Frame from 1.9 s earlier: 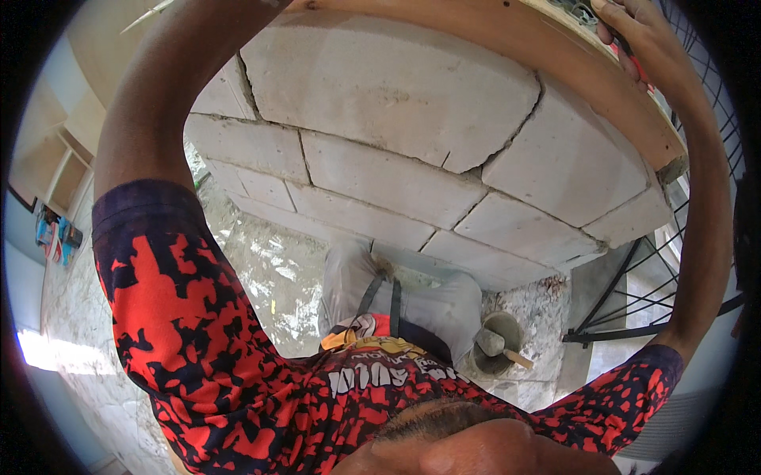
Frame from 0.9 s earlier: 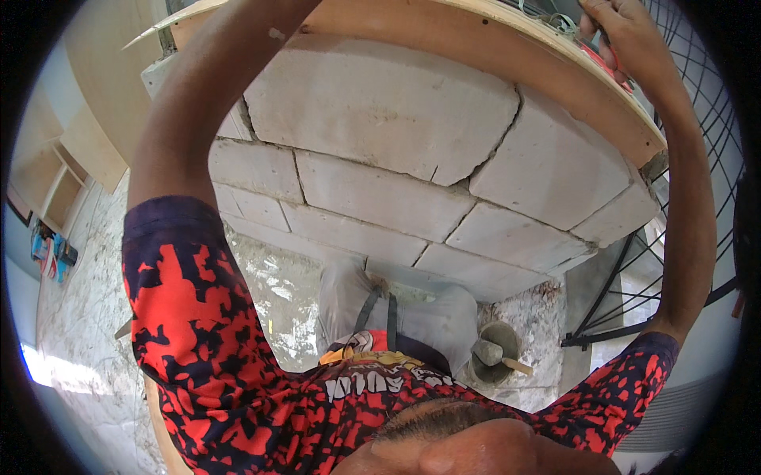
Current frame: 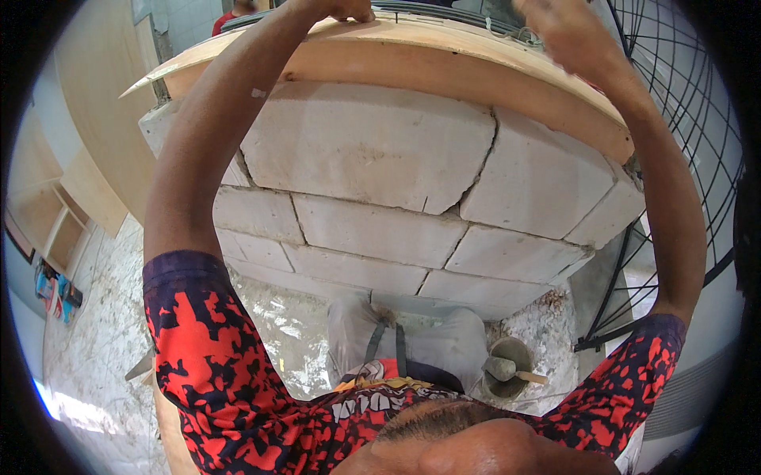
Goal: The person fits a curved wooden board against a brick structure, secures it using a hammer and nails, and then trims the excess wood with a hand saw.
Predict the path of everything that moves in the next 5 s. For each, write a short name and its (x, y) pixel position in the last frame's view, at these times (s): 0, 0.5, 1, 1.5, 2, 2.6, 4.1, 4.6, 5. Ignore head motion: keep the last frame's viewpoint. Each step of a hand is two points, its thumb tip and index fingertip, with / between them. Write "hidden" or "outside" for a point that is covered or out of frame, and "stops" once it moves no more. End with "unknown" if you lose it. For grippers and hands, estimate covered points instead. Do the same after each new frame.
hammer with orange and black handle: hidden outside (482, 3) (460, 10) (456, 7) (451, 4) (465, 12) (584, 76) (571, 73)
left hand: (365, 23)/(356, 20) (360, 21)/(350, 15) (351, 22)/(349, 20) (350, 23)/(346, 21) (362, 23)/(350, 20) (361, 25)/(354, 20) (363, 17)/(356, 11) (396, 17)/(387, 16) (384, 7)/(376, 10)
right hand: outside outside outside (520, 17)/(508, 1) outside outside (527, 12)/(516, 3) (575, 61)/(568, 52) (652, 121)/(652, 128)

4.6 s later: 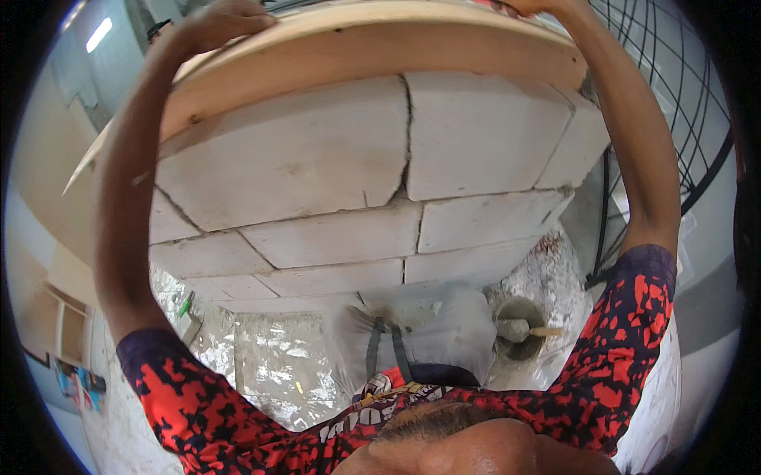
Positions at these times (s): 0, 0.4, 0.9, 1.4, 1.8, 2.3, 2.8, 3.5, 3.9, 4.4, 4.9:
hammer with orange and black handle: (497, 6) (480, 8) (459, 11) (439, 15) stops
left hand: (269, 22)/(265, 23) (253, 17)/(252, 23) (257, 21)/(260, 26) (249, 56)/(254, 52) (257, 81)/(265, 72) (281, 86)/(272, 78) (108, 173)/(106, 188) (113, 193)/(116, 207) (112, 185)/(116, 198) (77, 253)/(85, 261) (449, 438)/(465, 442)
right hand: outside (592, 33)/(595, 41) (590, 44)/(592, 50) (584, 64)/(584, 65) (570, 94)/(573, 97) (587, 103)/(588, 106) (599, 96)/(602, 106) (606, 110)/(604, 112) (606, 128)/(608, 133) (494, 21)/(495, 28) (152, 192)/(152, 208)

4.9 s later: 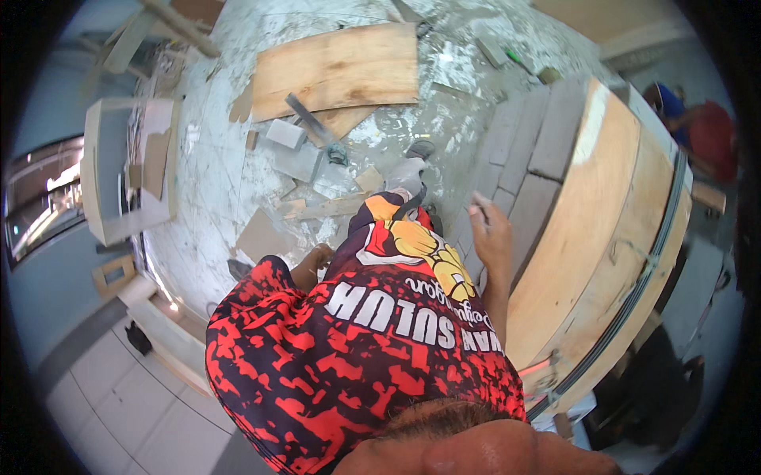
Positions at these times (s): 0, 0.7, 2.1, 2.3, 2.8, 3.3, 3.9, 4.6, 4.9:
hand saw with grey handle: (407, 12) (407, 12) (470, 11) (492, 45) (726, 187) hidden (731, 236) (685, 231) (670, 250)
left hand: (338, 233)/(331, 237) (393, 159)/(395, 158) (389, 269)/(390, 272) (371, 212)/(371, 215) (416, 90)/(412, 94) (661, 133)/(653, 124) (665, 154)/(661, 156) (677, 165)/(672, 166) (675, 165)/(668, 165)
right hand: (475, 210)/(476, 197) (509, 187)/(507, 185) (470, 66)/(482, 64) (486, 94)/(498, 94) (650, 220)/(658, 196) (681, 313)/(688, 300) (694, 313)/(695, 303) (729, 305)/(717, 309) (694, 335)/(683, 349)

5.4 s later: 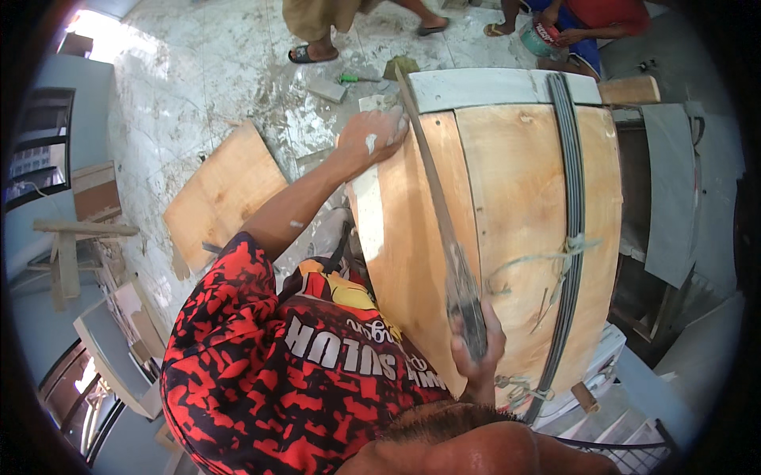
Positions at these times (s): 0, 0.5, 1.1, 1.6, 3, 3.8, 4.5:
hand saw with grey handle: (447, 232) (456, 260) (445, 191) (440, 178) (437, 202) (439, 189) (452, 286)
left hand: (407, 120)/(393, 121) (404, 107)/(394, 106) (403, 105)/(393, 102) (400, 115)/(393, 105) (398, 105)/(388, 96) (399, 107)/(391, 94) (393, 103)/(383, 96)
right hand: (452, 337)/(483, 302) (466, 331)/(488, 301) (463, 254)/(479, 224) (465, 236)/(478, 210) (459, 258)/(473, 231) (459, 241)/(478, 213) (459, 338)/(480, 313)

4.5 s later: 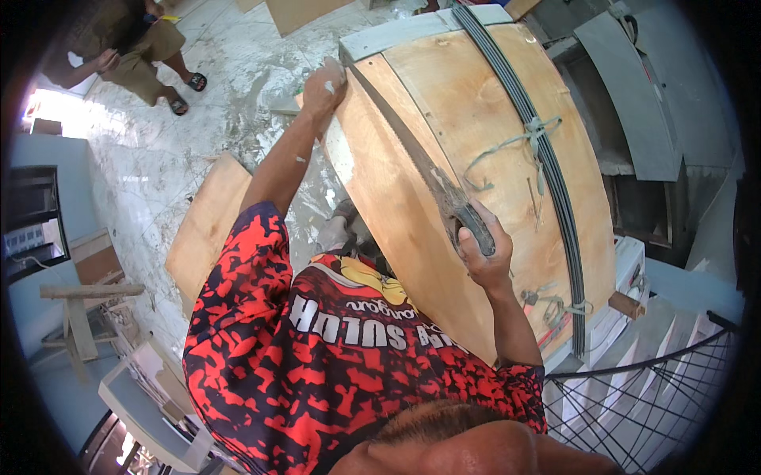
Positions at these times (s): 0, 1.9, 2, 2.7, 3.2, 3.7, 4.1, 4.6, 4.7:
hand saw with grey handle: (426, 166) (414, 140) (400, 116) (391, 113) (395, 120) (381, 97) (384, 94) (387, 97) (389, 107)
right hand: (452, 214)/(461, 185) (451, 174)/(453, 153) (436, 150)/(439, 132) (423, 147)/(429, 130) (427, 160)/(433, 138) (412, 122)/(421, 107) (419, 120)/(430, 107) (418, 126)/(431, 114) (429, 145)/(442, 132)

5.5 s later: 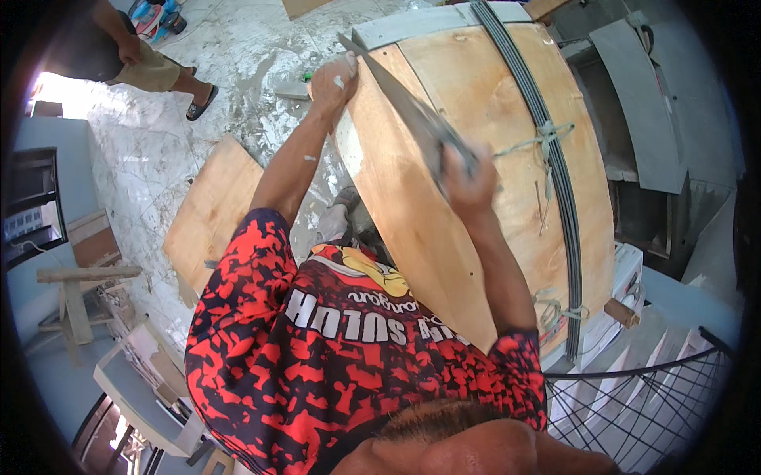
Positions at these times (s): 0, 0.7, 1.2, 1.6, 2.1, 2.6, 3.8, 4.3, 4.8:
hand saw with grey handle: (414, 116) (428, 150) (431, 152) (406, 116) (418, 112) (477, 132) (385, 92) (427, 151) (427, 152)
left hand: (351, 60)/(346, 69) (350, 56)/(343, 66) (348, 57)/(343, 64) (347, 58)/(343, 63) (344, 104)/(337, 103) (402, 163)/(425, 161) (324, 92)/(323, 92) stops
right hand: (457, 163)/(469, 149) (461, 200)/(473, 186) (472, 206)/(481, 193) (439, 154)/(453, 142) (468, 163)/(485, 150) (526, 212)/(534, 202) (422, 124)/(433, 109) (473, 205)/(483, 184) (465, 198)/(475, 180)

